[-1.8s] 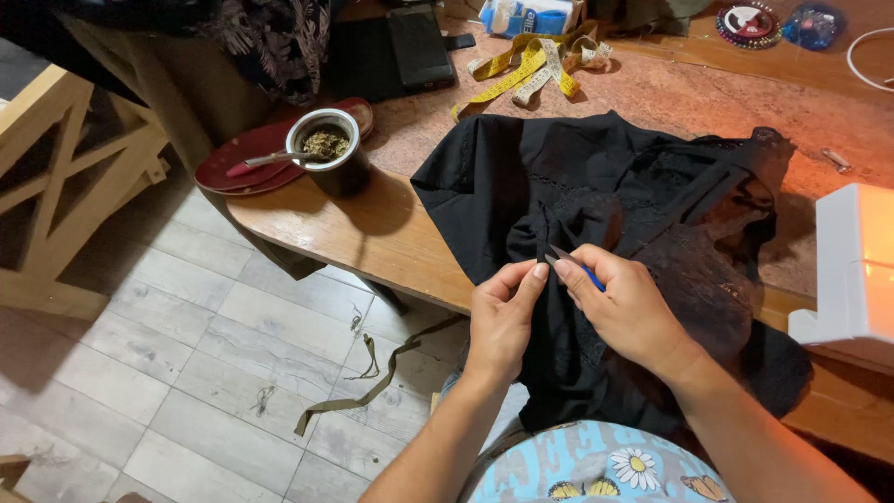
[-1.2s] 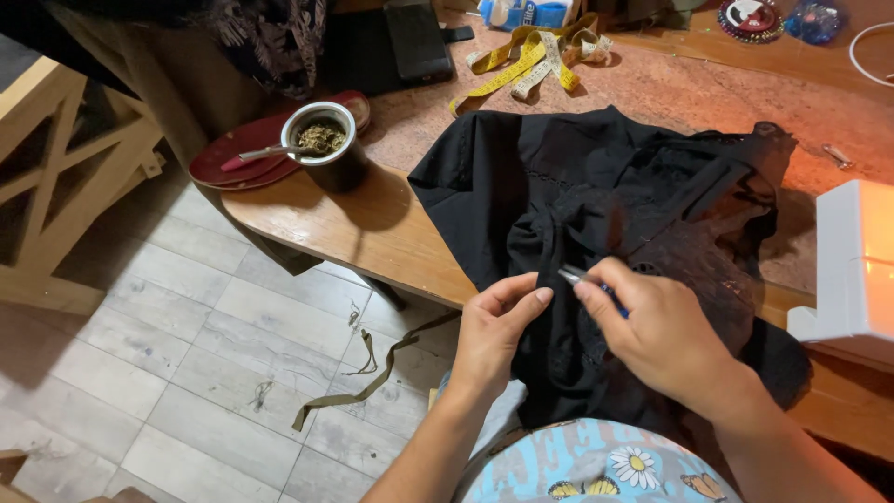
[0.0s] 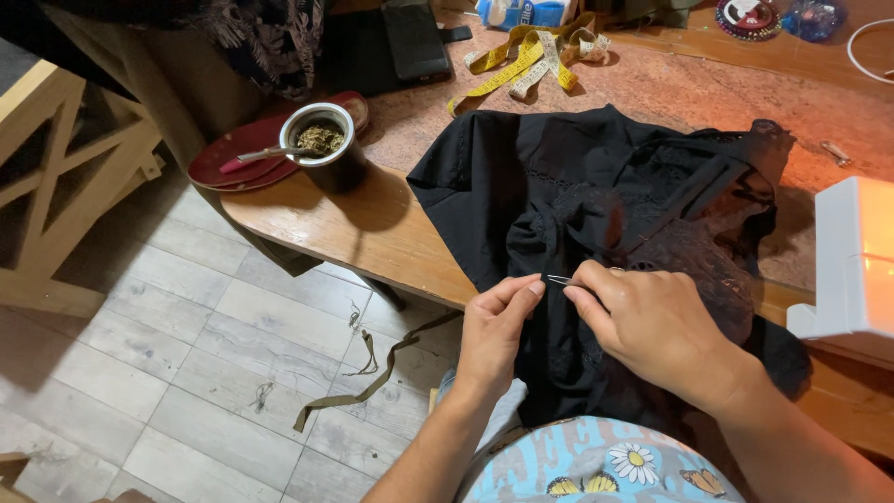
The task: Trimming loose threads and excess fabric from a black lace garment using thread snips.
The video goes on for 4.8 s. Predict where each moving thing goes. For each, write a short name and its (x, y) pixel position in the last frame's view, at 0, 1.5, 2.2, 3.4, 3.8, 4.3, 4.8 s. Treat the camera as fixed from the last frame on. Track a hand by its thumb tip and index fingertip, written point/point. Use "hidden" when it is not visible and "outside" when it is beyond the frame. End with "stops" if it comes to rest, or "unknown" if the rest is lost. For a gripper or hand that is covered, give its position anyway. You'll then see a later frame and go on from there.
blue-handled thread snips: (576, 284) (588, 285) (608, 314) (580, 324) stops
left hand: (544, 287)/(550, 275) (559, 287)/(559, 282) (555, 329)/(546, 302) (544, 325)/(545, 322) stops
right hand: (574, 293)/(589, 292) (571, 283)/(578, 305) (599, 322)/(609, 329) (579, 337)/(593, 335) stops

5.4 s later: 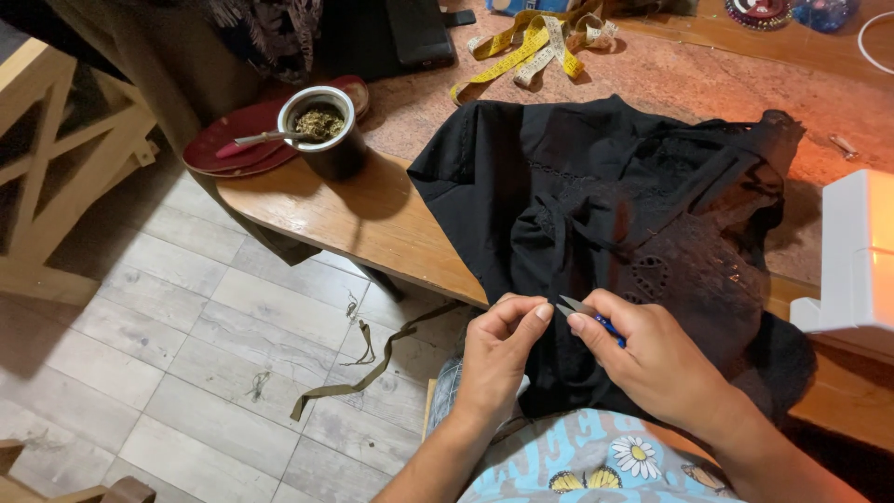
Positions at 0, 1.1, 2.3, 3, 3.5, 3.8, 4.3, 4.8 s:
blue-handled thread snips: (591, 317) (597, 307) (595, 294) (596, 302) (595, 295) (594, 294) (588, 288) (634, 287)
left hand: (549, 309)/(554, 307) (563, 316)/(557, 313) (558, 308)/(554, 308) (557, 309)/(554, 312) (558, 309)/(554, 310) (558, 308)/(554, 310) (560, 309)/(557, 309) (561, 335)/(550, 308)
right hand: (574, 320)/(595, 342) (577, 308)/(587, 332) (576, 296)/(585, 321) (579, 306)/(600, 327) (578, 294)/(597, 318) (578, 295)/(587, 322) (577, 290)/(577, 315) (621, 291)/(621, 318)

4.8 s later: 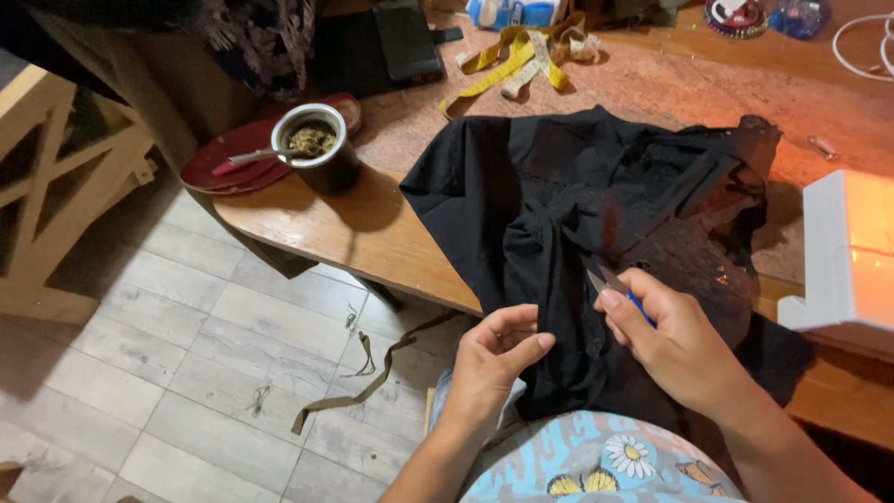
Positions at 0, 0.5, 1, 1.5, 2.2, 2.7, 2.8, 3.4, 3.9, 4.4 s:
blue-handled thread snips: (619, 291) (581, 341) (580, 340) (570, 336) (584, 338) (591, 348) (591, 348) (586, 355) (576, 346) (592, 355)
left hand: (550, 339)/(540, 314) (541, 344)/(543, 335) (540, 343)/(541, 334) (539, 334)/(541, 331) (540, 336)/(542, 335) (557, 344)/(553, 339) (556, 346)/(551, 339) (553, 348)/(548, 344) (556, 349)/(552, 344) (563, 358)/(559, 353)
right hand: (606, 295)/(608, 321) (574, 350)/(588, 358) (574, 350)/(587, 354) (573, 350)/(588, 351) (563, 342)/(577, 364) (575, 351)/(596, 379) (572, 354)/(589, 379) (568, 358)/(584, 377) (580, 357)/(585, 349) (573, 357)/(595, 381)

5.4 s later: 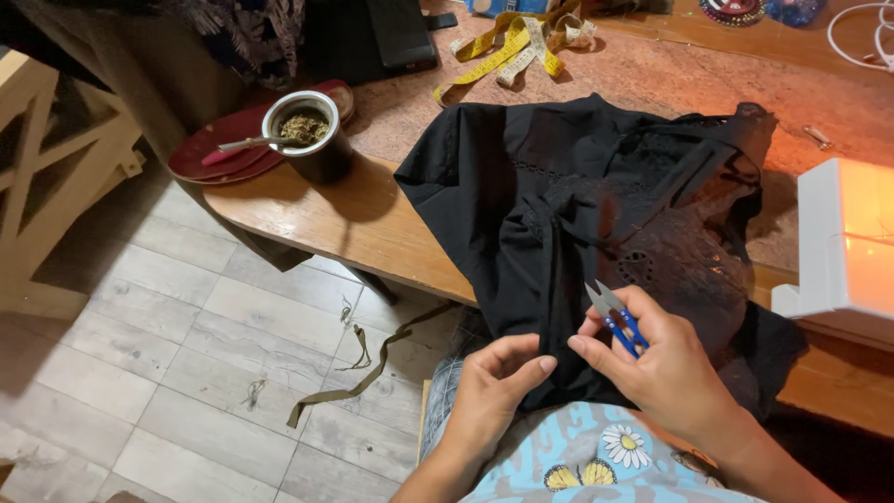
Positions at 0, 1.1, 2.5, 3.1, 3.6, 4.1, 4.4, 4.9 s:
blue-handled thread snips: (616, 317) (581, 350) (590, 360) (586, 358) (586, 360) (590, 361) stops
left hand: (552, 363)/(546, 343) (541, 350)/(550, 342) (556, 355)/(559, 351) (558, 359)/(557, 352) (557, 356)/(559, 349) (555, 356)/(556, 348) (556, 358)/(556, 348) (557, 357)/(561, 354)
right hand: (575, 341)/(593, 333) (582, 363)/(591, 363) (571, 365)/(599, 391) (574, 363)/(572, 386) (575, 367)/(573, 392) (576, 363)/(602, 398) (575, 364)/(605, 391) (575, 366)/(598, 388)

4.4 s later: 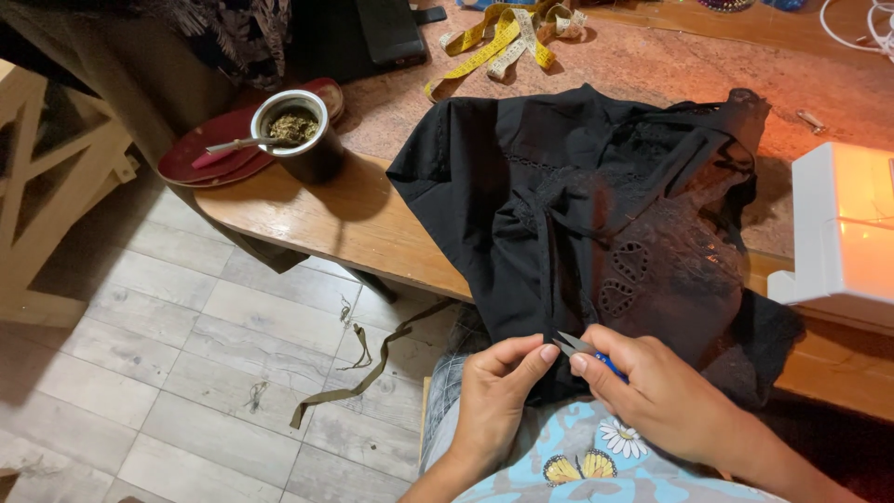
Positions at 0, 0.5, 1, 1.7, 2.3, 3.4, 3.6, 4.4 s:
right hand: (572, 357)/(602, 383) (573, 359)/(596, 380) (571, 356)/(569, 382) (576, 358)/(604, 392) (575, 360)/(589, 371) (570, 355)/(590, 384) (571, 355)/(573, 383) (577, 351)/(585, 375)

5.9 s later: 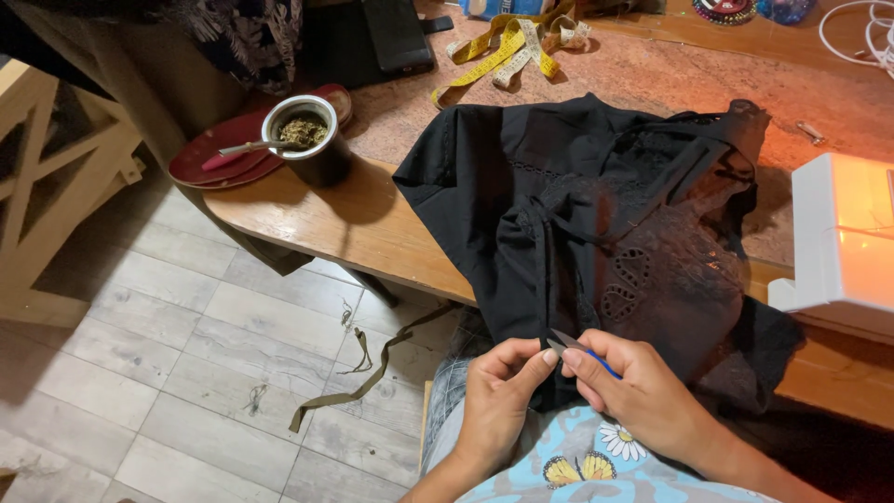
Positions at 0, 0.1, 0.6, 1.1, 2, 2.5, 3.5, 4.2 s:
right hand: (567, 354)/(569, 380) (566, 353)/(570, 381) (569, 358)/(579, 360) (572, 357)/(583, 376) (570, 362)/(585, 359) (572, 358)/(588, 357) (568, 358)/(582, 363) (567, 352)/(580, 376)

